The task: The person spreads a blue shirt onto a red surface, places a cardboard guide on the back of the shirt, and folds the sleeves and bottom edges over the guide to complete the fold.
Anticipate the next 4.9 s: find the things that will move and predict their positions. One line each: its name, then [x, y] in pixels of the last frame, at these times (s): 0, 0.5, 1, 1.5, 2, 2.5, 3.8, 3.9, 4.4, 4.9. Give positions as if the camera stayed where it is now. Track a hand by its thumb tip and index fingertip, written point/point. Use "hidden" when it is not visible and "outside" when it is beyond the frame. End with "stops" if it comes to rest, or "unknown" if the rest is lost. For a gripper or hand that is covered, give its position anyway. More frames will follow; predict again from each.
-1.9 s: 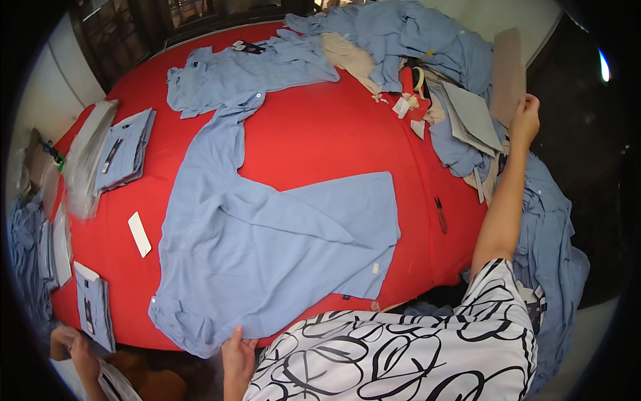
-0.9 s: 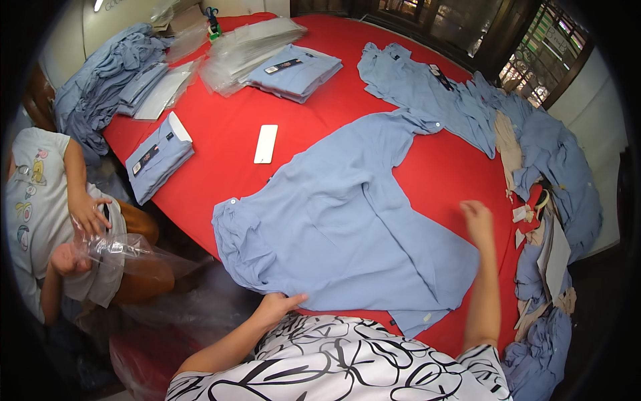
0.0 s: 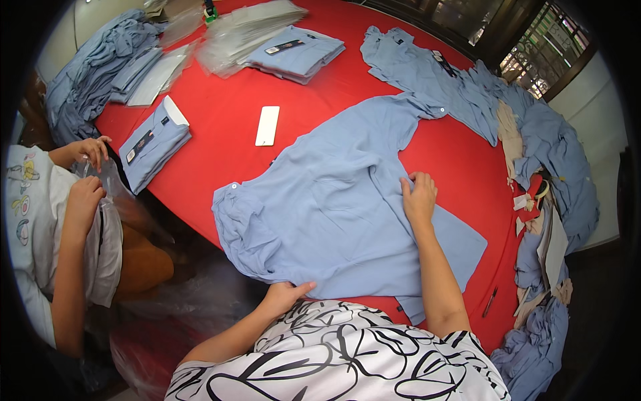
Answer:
light blue shirt: [335, 216] [337, 213] [338, 212] [340, 212] [366, 140] [402, 97] [360, 194] stops
left hand: [312, 287]/[307, 285] [310, 288]/[305, 283] [313, 287]/[308, 286] [315, 292]/[305, 295] [233, 72]/[247, 63] [110, 8]/outside [268, 227]/[259, 220] [265, 227]/[259, 219] [267, 241]/[269, 231] [269, 241]/[268, 229]

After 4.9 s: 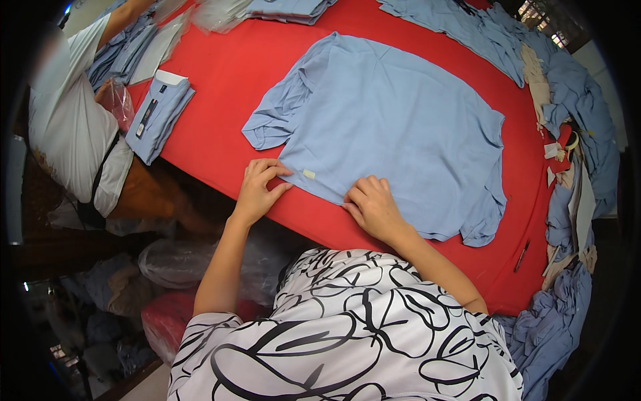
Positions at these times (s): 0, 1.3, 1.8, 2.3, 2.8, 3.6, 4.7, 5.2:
light blue shirt: [386, 130] [386, 127] [388, 129] [387, 132] [386, 133] [392, 134] [442, 135] [556, 353]
left hand: [289, 188]/[287, 174] [292, 166]/[285, 169] [289, 168]/[286, 168] [289, 183]/[283, 177] [301, 187]/[285, 173] [293, 188]/[282, 173] outside unknown
right hand: [347, 206]/[351, 202] [355, 168]/[359, 169] [355, 171]/[359, 171] [346, 206]/[350, 205] [345, 208]/[349, 206] [348, 208]/[350, 205] [574, 187]/[572, 185] unknown

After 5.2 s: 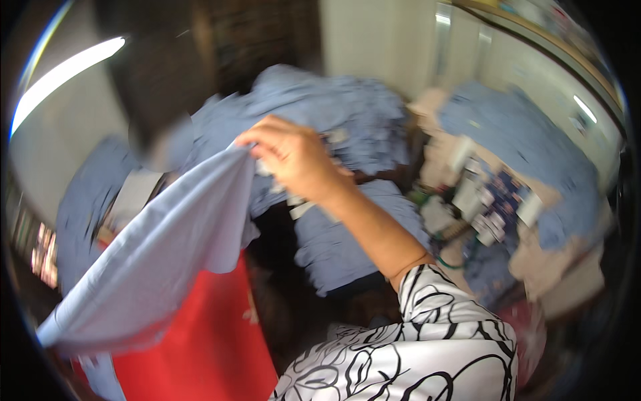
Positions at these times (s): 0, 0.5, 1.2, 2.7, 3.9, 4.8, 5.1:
light blue shirt: [165, 256] [440, 206] [550, 131] hidden hidden hidden hidden
right hand: [262, 144]/[250, 139] [558, 200]/[561, 202] [591, 165]/[596, 168] [205, 380]/[173, 385] [141, 276]/[145, 291] [143, 344]/[156, 360] [189, 358]/[193, 361]

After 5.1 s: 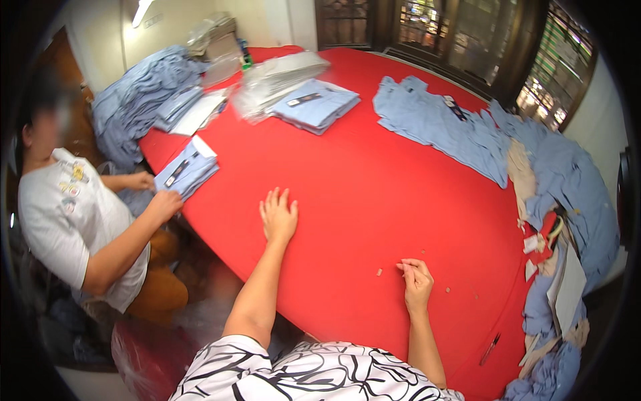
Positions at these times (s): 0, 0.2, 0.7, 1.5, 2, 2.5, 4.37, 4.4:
light blue shirt: [441, 125] [441, 125] [441, 125] [441, 125] [436, 122] [432, 145] [379, 291] [379, 291]
right hand: [405, 265]/[399, 264] [399, 267]/[396, 267] [398, 267]/[396, 268] [401, 258]/[399, 259] [445, 153]/[446, 152] [450, 199]/[449, 201] [388, 257]/[392, 254] [394, 257]/[397, 254]

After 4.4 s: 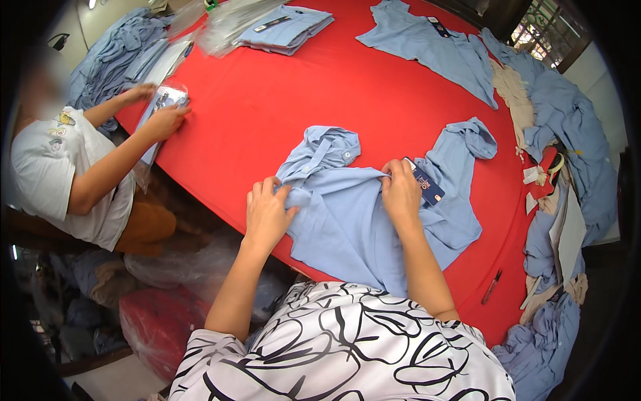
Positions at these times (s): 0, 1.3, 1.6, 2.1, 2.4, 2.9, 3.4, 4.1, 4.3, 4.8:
light blue shirt: [371, 216] [410, 215] [484, 255] [518, 51] [429, 45] [386, 152] [374, 182] [365, 187] [368, 181] [377, 179]
left hand: [294, 209]/[287, 186] [357, 241]/[363, 222] [374, 238]/[383, 228] unknown
right hand: [384, 175]/[387, 172] [468, 214]/[480, 202] [596, 306]/[606, 292] unknown

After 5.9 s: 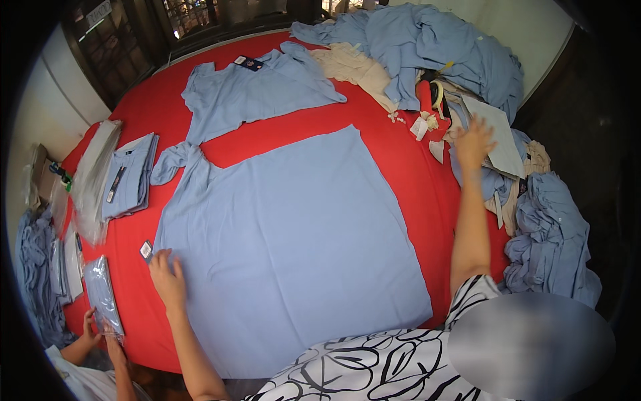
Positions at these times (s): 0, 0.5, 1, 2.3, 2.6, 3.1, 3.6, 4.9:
light blue shirt: [290, 251] [290, 251] [290, 251] [290, 251] [290, 251] [290, 251] [290, 251] [279, 281]
tan cardboard guide: hidden [483, 124] [485, 116] [213, 272] [214, 272] [212, 276] [211, 278] [225, 293]
left hand: [175, 259]/[165, 252] [190, 291]/[172, 278] [176, 294]/[162, 282] [187, 328]/[179, 326] [185, 327]/[175, 323] [216, 280]/[190, 271] [216, 282]/[190, 274] [222, 287]/[192, 275]
right hand: [457, 131]/[471, 115] [482, 134]/[485, 137] [492, 117]/[493, 117] [213, 230]/[202, 224] [213, 230]/[201, 224] [210, 234]/[199, 229] [208, 236]/[198, 231] [173, 249]/[174, 241]

